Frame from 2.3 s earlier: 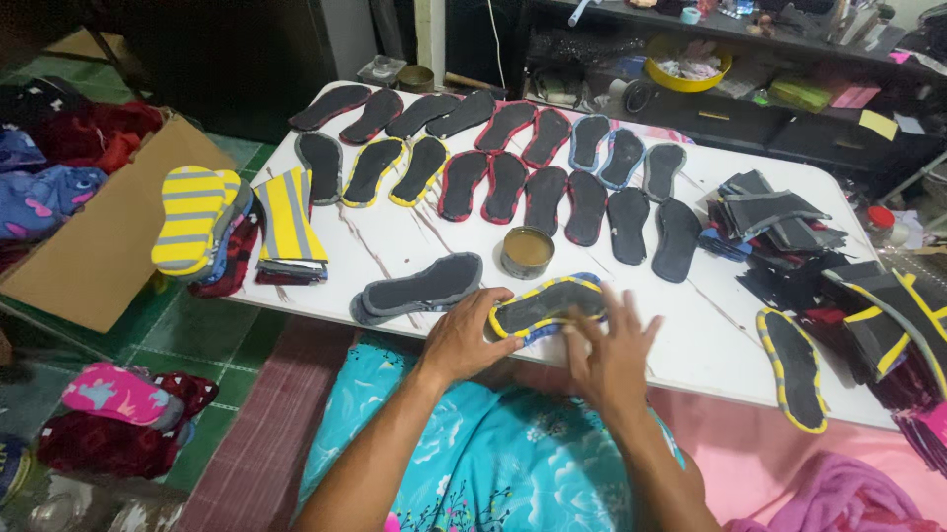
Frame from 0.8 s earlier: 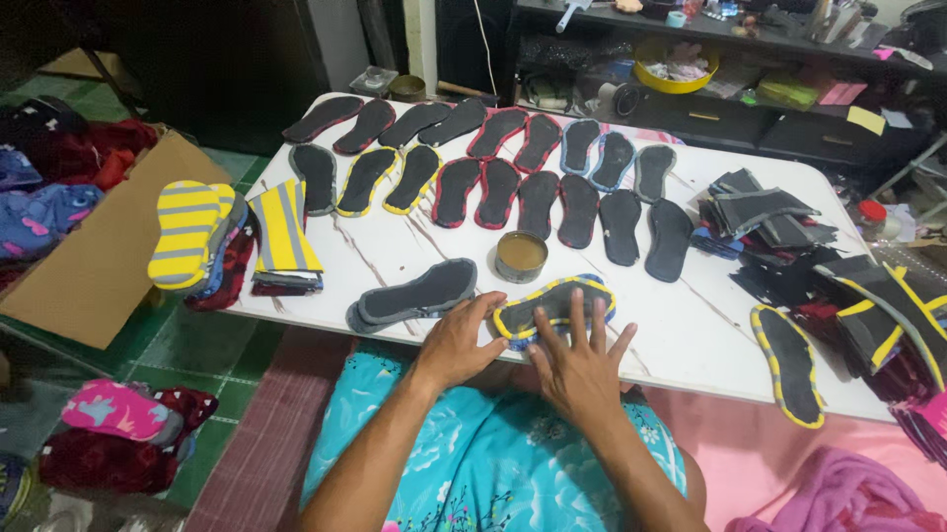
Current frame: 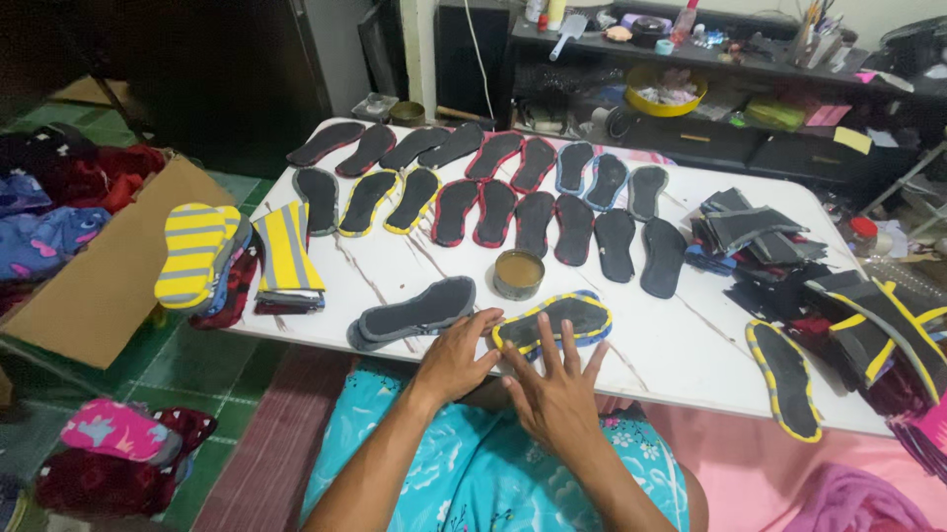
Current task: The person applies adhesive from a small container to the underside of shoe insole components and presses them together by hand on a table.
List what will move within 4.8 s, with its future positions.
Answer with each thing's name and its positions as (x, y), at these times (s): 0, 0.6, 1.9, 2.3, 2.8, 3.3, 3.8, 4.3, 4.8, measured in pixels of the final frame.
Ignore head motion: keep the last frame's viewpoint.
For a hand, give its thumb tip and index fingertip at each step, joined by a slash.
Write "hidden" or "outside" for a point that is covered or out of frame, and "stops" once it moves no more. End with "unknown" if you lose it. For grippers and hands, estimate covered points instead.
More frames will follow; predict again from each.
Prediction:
yellow-edged black insole: (552, 321) (551, 322) (551, 320) (551, 320) (549, 323) (627, 322) (720, 348) (729, 347) (718, 344)
left hand: (496, 355)/(497, 313) (499, 354)/(497, 312) (497, 356)/(494, 306) (499, 355)/(491, 305) (520, 363)/(505, 305) (608, 367)/(588, 313) (750, 410)/(701, 341) (709, 375)/(713, 353) (605, 352)/(594, 327)
right hand: (507, 383)/(506, 347) (517, 378)/(515, 345) (522, 352)/(516, 322) (520, 351)/(503, 343) (586, 359)/(561, 331) (690, 354)/(681, 311) (834, 369)/(826, 338) (800, 371)/(792, 339) (639, 348)/(643, 310)

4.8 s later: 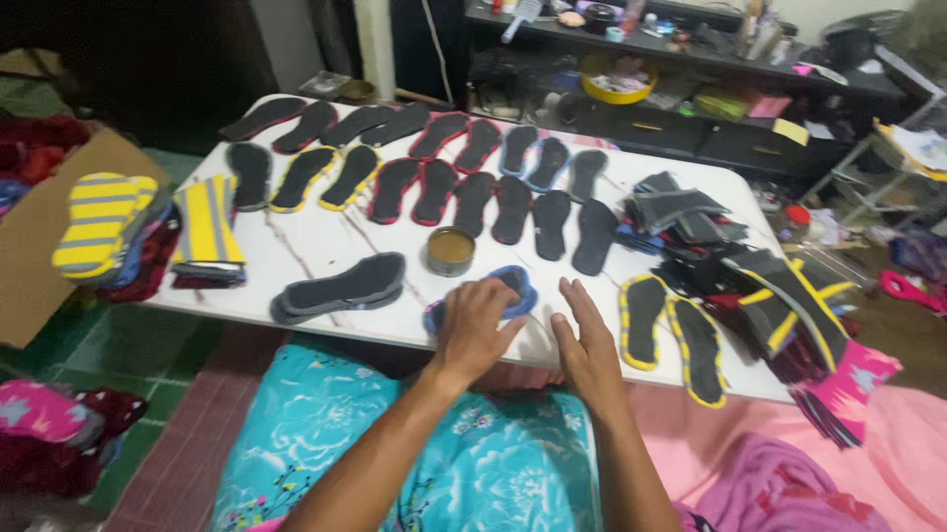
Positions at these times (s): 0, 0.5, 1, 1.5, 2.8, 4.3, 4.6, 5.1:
left hand: (526, 323)/(516, 298) (450, 334)/(452, 300) (448, 330)/(447, 301) (448, 326)/(447, 297) (447, 328)/(441, 294) stops
right hand: (556, 318)/(564, 282) (529, 307)/(523, 277) (505, 325)/(509, 298) (491, 331)/(491, 311) (435, 253)/(444, 234) (471, 219)/(487, 215) (518, 96)/(532, 22) (520, 314)/(521, 258)

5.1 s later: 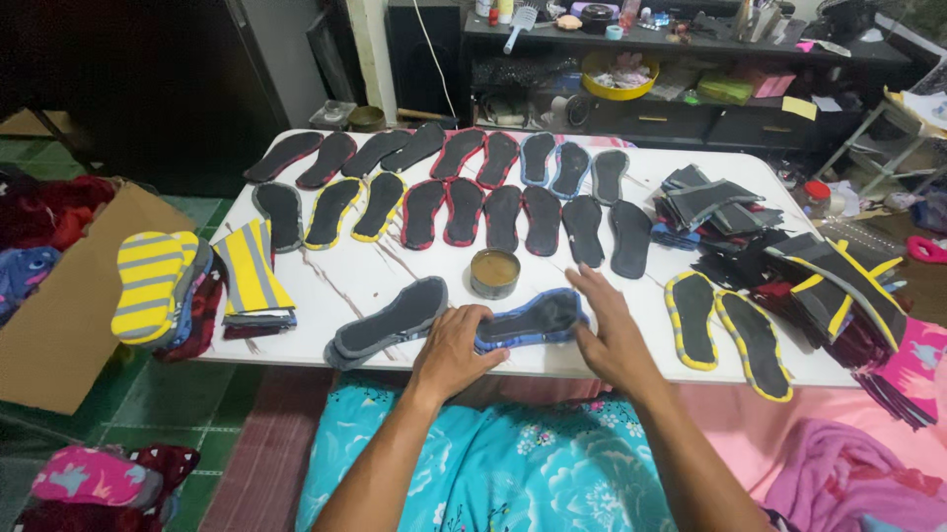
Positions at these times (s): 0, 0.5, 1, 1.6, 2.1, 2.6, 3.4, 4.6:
right hand: (577, 329)/(573, 273) (558, 335)/(559, 315) (568, 334)/(576, 299) (561, 340)/(577, 304) (555, 333)/(576, 298) (553, 331)/(548, 302) (540, 345)/(547, 313) (549, 337)/(547, 319)

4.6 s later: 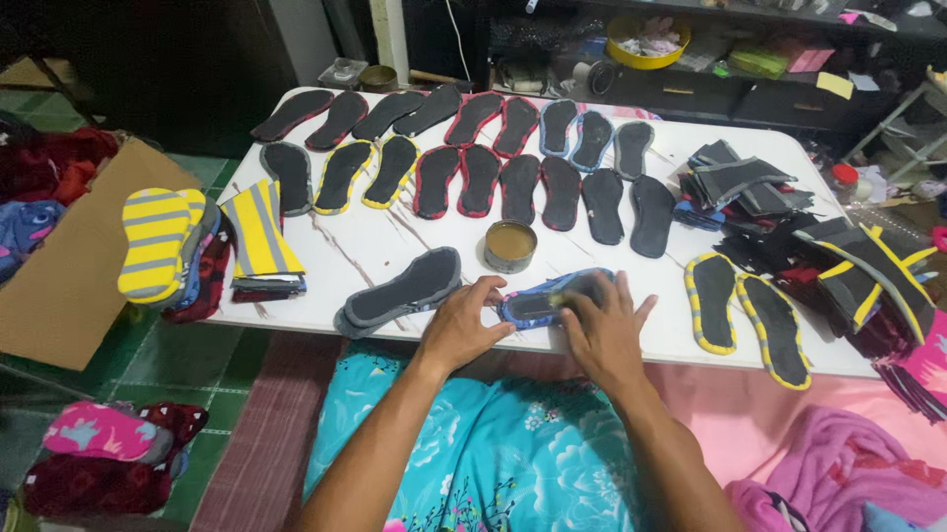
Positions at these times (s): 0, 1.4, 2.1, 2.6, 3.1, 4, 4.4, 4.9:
left hand: (512, 328)/(501, 282) (515, 328)/(494, 268) (477, 324)/(494, 273) (524, 341)/(510, 283) (509, 324)/(495, 279) stops
right hand: (565, 317)/(563, 299) (515, 328)/(504, 308) (521, 325)/(504, 308) (601, 316)/(555, 292) (606, 312)/(619, 263) (584, 300)/(594, 272) (592, 300)/(578, 278) (591, 332)/(586, 300)

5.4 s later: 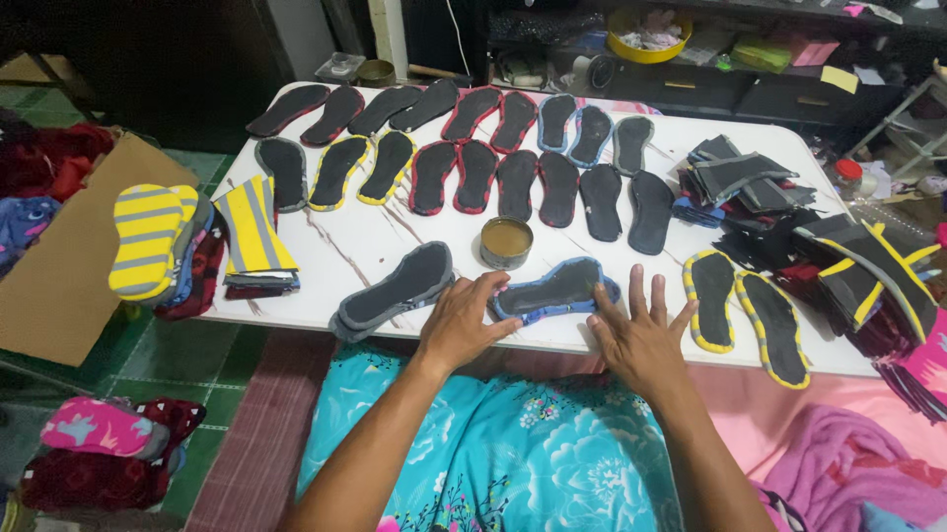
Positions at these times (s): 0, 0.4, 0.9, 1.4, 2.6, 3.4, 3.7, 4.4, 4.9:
right hand: (593, 325)/(599, 290) (598, 314)/(601, 298) (585, 319)/(594, 275) (544, 345)/(549, 309) (577, 306)/(586, 276) (540, 337)/(540, 304) (524, 349)/(517, 317) (521, 344)/(520, 310) (530, 323)/(511, 319)

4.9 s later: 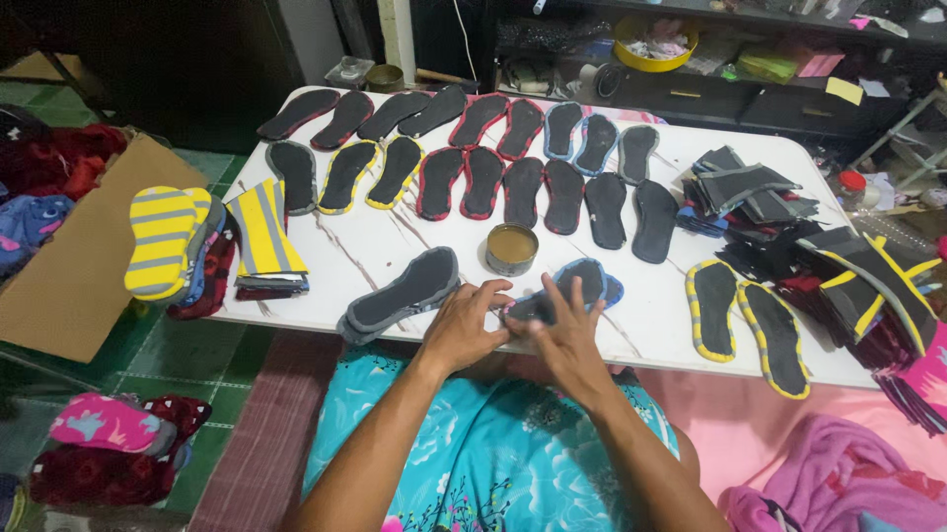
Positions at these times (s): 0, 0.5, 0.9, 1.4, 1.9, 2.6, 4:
light-blue-edged black insole: (556, 297) (555, 296) (555, 297) (559, 297) (557, 295) (551, 291) (666, 303)
left hand: (506, 332)/(507, 283) (509, 334)/(508, 287) (510, 333)/(510, 289) (512, 333)/(513, 290) (532, 348)/(520, 285) (528, 346)/(508, 293) (645, 346)/(645, 333)
right hand: (533, 328)/(513, 323) (541, 347)/(552, 306) (559, 327)/(567, 298) (540, 339)/(527, 324) (644, 333)/(645, 303) (617, 305)/(648, 270) (686, 333)/(712, 283)

